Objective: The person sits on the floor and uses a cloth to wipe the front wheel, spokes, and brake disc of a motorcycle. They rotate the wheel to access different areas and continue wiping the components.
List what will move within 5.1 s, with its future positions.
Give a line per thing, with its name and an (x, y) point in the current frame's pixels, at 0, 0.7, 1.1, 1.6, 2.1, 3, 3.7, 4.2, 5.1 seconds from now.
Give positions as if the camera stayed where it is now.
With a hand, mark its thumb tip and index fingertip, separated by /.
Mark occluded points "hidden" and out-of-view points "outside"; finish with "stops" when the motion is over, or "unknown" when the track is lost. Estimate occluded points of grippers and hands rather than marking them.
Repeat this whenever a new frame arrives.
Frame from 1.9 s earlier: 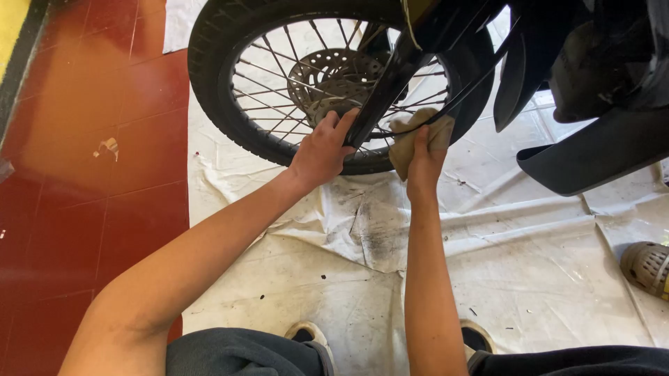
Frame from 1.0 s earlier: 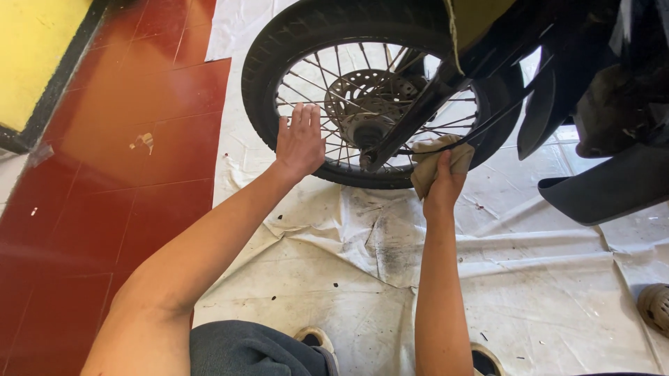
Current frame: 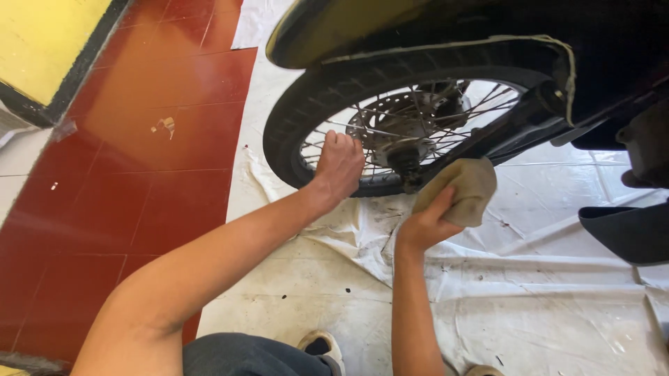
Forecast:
beige cleaning cloth: (460, 190) (404, 158) (362, 135) (369, 191) (347, 152) (334, 166) (359, 195) (355, 188) (368, 190)
left hand: (351, 165)/(352, 149) (356, 165)/(357, 137) (348, 224)/(347, 219) (334, 226)/(335, 219) (298, 245)/(302, 235) (338, 252)/(342, 235) (338, 254)/(340, 238) (342, 260)/(336, 249) (343, 237)/(345, 222)
right hand: (454, 186)/(441, 195) (384, 166)/(383, 159) (342, 164)/(341, 149) (368, 191)/(376, 185) (328, 167)/(330, 150) (321, 172)/(321, 167) (370, 182)/(376, 180) (350, 178)/(353, 179) (363, 183)/(366, 183)

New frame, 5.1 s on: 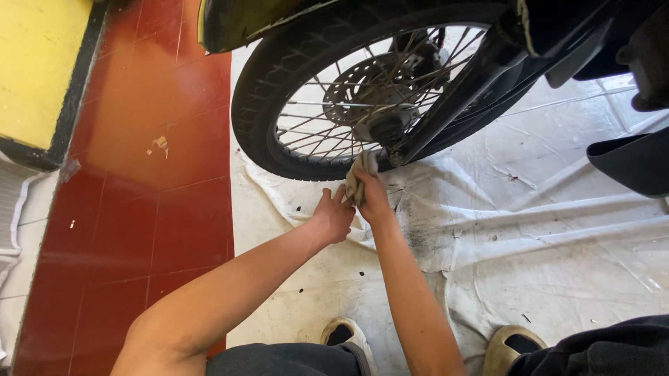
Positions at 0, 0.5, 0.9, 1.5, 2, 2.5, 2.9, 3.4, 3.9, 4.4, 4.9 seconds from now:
beige cleaning cloth: (361, 174) (421, 192) (426, 172) (417, 183) (416, 181) (445, 176) (432, 172) (422, 165) (416, 173) (475, 175) (459, 132)
spoked motorcycle front wheel with fork: (382, 94) (382, 94) (382, 94) (382, 94) (382, 94) (382, 94) (386, 95) (377, 95) (390, 95) (414, 97) (374, 92)
left hand: (346, 228)/(346, 211) (396, 214)/(390, 209) (409, 193)/(398, 180) (404, 196)/(394, 206) (402, 198)/(391, 205) (391, 175)/(379, 174) (402, 168)/(400, 135) (392, 172)/(395, 133) (383, 172)/(384, 135) (480, 114)/(448, 74) (445, 116)/(432, 80)
right hand: (354, 169)/(358, 167) (430, 176)/(430, 170) (420, 163)/(427, 158) (442, 172)/(428, 170) (443, 171)/(427, 173) (459, 163)/(454, 162) (426, 165)/(442, 154) (406, 165)/(420, 153) (401, 179)/(415, 161) (476, 167)/(494, 158) (459, 117)/(466, 115)

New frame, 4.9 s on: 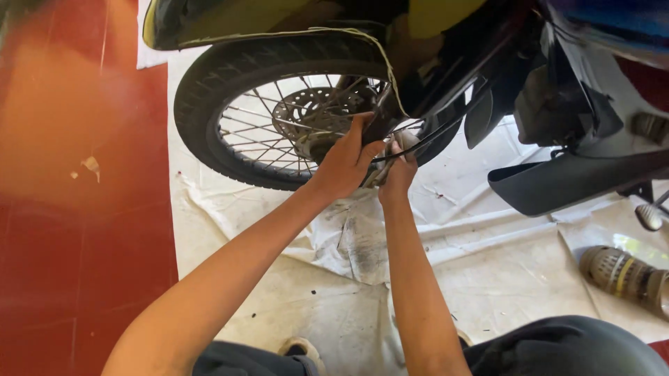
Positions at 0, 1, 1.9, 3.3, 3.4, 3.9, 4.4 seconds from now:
beige cleaning cloth: (397, 153) (393, 153) (365, 202) (344, 207) stops
left hand: (383, 140)/(371, 110) (387, 146)/(377, 119) (391, 146)/(387, 122) (394, 146)/(383, 112) stops
right hand: (396, 140)/(402, 138) (388, 142)/(393, 127) (385, 186)/(383, 181) (351, 184)/(348, 176) (354, 189)/(353, 187) stops

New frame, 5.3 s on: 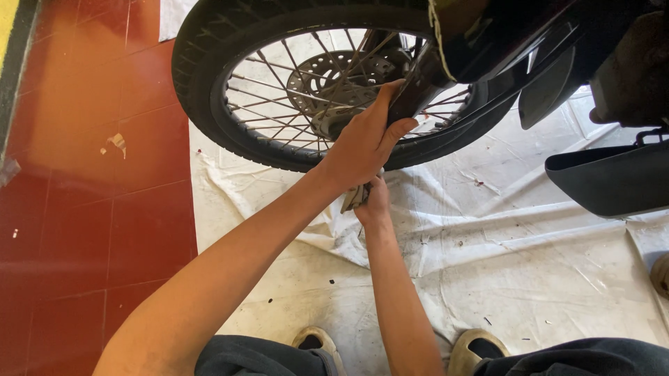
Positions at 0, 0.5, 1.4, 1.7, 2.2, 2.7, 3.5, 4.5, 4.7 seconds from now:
beige cleaning cloth: (358, 194) (353, 193) (367, 178) (357, 188) (373, 173) (414, 160) (422, 137) (412, 145) (409, 139)
right hand: (369, 176)/(366, 176) (369, 172)/(365, 172) (378, 167)/(377, 167) (384, 160)/(385, 162) (376, 157)/(380, 154) (421, 153)/(426, 152) (410, 142)/(424, 126) (413, 148)/(420, 137) (404, 132)/(418, 113)

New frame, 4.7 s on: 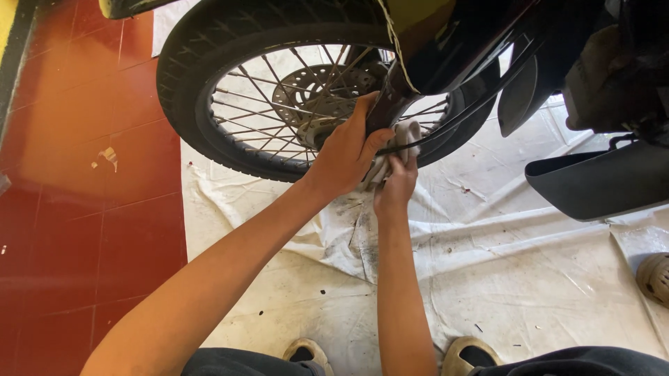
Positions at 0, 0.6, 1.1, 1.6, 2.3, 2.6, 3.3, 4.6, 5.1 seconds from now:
beige cleaning cloth: (397, 149) (418, 149) (400, 156) (465, 142) (509, 128) (480, 112) (372, 183) (494, 133) (523, 96)
right hand: (391, 143)/(405, 124) (420, 155)/(430, 146) (409, 153)/(410, 148) (443, 138)/(457, 134) (485, 125)/(518, 115) (458, 110)/(485, 99) (368, 184)/(368, 177) (475, 126)/(493, 118) (504, 83)/(512, 63)

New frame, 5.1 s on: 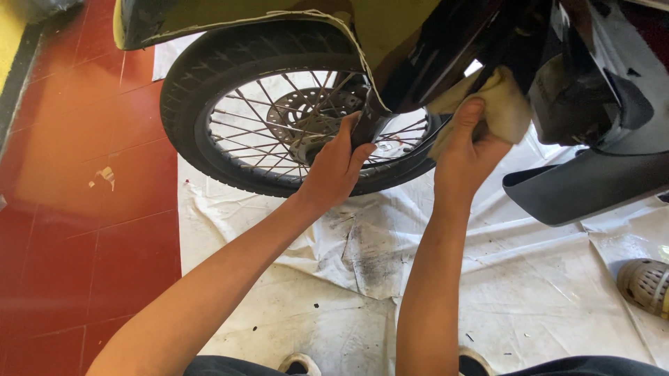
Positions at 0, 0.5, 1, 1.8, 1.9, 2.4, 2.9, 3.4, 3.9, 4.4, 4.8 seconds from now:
beige cleaning cloth: (489, 107) (455, 133) (393, 170) (383, 179) (381, 179) (365, 188) (394, 177) (416, 158) (365, 191) (381, 175) (384, 175)
right hand: (471, 95)/(478, 78) (454, 121)/(436, 122) (382, 164)/(383, 154) (382, 166)/(380, 166) (381, 167)/(375, 169) (355, 177)/(350, 178) (409, 167)/(412, 145) (411, 153)/(421, 143) (355, 187)/(355, 181) (370, 163)/(377, 159) (377, 165)/(379, 162)

